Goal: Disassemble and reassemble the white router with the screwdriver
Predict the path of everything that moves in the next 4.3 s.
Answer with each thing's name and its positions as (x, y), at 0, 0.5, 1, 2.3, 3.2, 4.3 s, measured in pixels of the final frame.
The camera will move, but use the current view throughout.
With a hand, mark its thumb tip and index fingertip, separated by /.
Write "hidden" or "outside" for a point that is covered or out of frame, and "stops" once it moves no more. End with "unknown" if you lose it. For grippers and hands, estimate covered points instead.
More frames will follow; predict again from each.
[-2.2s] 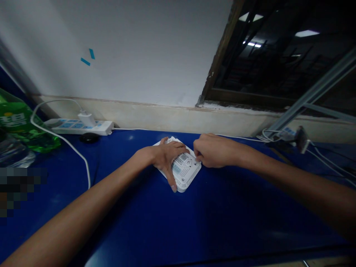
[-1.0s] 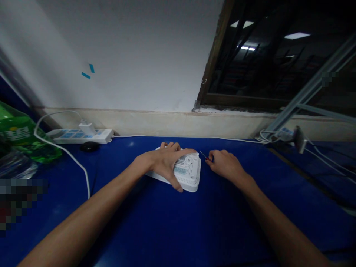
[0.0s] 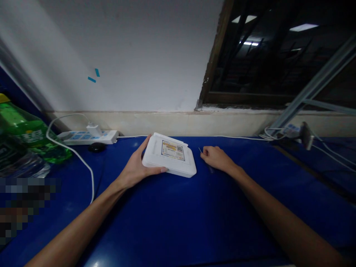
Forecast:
white router: (170, 156) (180, 158) stops
small screwdriver with red and blue handle: (202, 154) (205, 154) (206, 153) (207, 154) (208, 153) (211, 156)
left hand: (164, 168)/(153, 135) (172, 172)/(165, 149) (174, 173)/(165, 152) (163, 151)/(157, 159) (162, 151)/(157, 160) (204, 180)/(207, 148)
right hand: (203, 154)/(206, 158) (203, 154)/(206, 158) (204, 154)/(209, 158) (203, 154)/(214, 162) (205, 154)/(217, 160) (212, 162)/(207, 156)

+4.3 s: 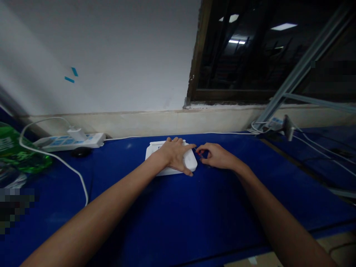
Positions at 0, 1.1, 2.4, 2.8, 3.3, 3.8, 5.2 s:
small screwdriver with red and blue handle: (200, 153) (201, 150) (207, 149) (187, 146) (184, 140) stops
left hand: (192, 178)/(196, 145) (152, 184)/(156, 142) (165, 184)/(166, 155) (174, 183)/(174, 156) (176, 186)/(173, 152) (171, 185)/(174, 150) (175, 185)/(174, 151)
right hand: (202, 160)/(197, 154) (201, 156)/(196, 151) (201, 151)/(199, 151) (189, 150)/(187, 153) (178, 137)/(178, 137) (182, 141)/(173, 135) (176, 141)/(176, 140)

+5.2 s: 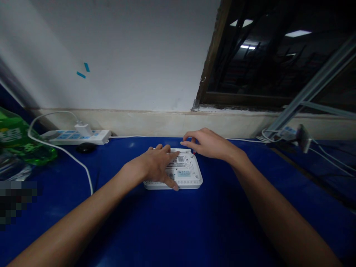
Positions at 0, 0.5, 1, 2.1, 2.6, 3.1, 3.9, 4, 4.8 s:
small screwdriver with red and blue handle: (194, 145) (192, 148) (192, 145) (193, 144) (193, 145) (195, 145) (195, 145) (194, 144) (198, 139)
left hand: (181, 191)/(181, 154) (179, 190)/(180, 154) (179, 191)/(181, 154) (181, 191)/(180, 154) (172, 187)/(174, 154) stops
right hand: (184, 144)/(184, 143) (184, 142)/(189, 150) (189, 143)/(181, 141) (184, 142)/(185, 142) (186, 143)/(184, 144) (192, 145)/(181, 141) (191, 148)/(180, 142) (186, 148)/(183, 143) (197, 144)/(185, 135)

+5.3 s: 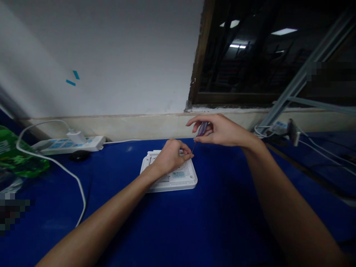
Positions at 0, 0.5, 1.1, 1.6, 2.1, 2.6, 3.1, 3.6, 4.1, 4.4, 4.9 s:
small screwdriver with red and blue handle: (201, 132) (222, 135) (208, 143) (193, 158) (192, 161) (191, 160) (194, 160) stops
left hand: (194, 156)/(192, 154) (202, 162)/(204, 163) (174, 192)/(182, 156) (176, 187)/(181, 153) stops
right hand: (197, 138)/(188, 127) (222, 141)/(210, 132) (202, 150)/(207, 133) (187, 165)/(186, 150) (188, 160)/(181, 153) (187, 165)/(181, 154) (187, 162)/(179, 149) (188, 164)/(181, 151) (188, 160)/(179, 144) (188, 162)/(181, 144) (187, 162)/(180, 149)

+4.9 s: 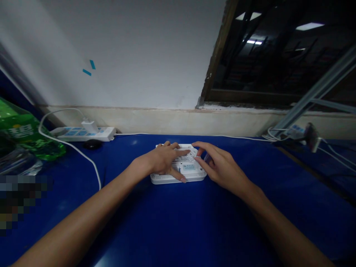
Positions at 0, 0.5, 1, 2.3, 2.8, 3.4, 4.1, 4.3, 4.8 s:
right hand: (199, 159)/(193, 145) (201, 158)/(200, 153) (202, 161)/(197, 149) (202, 162)/(197, 148) (201, 158)/(199, 145) (204, 161)/(198, 147) (203, 161)/(195, 144) stops

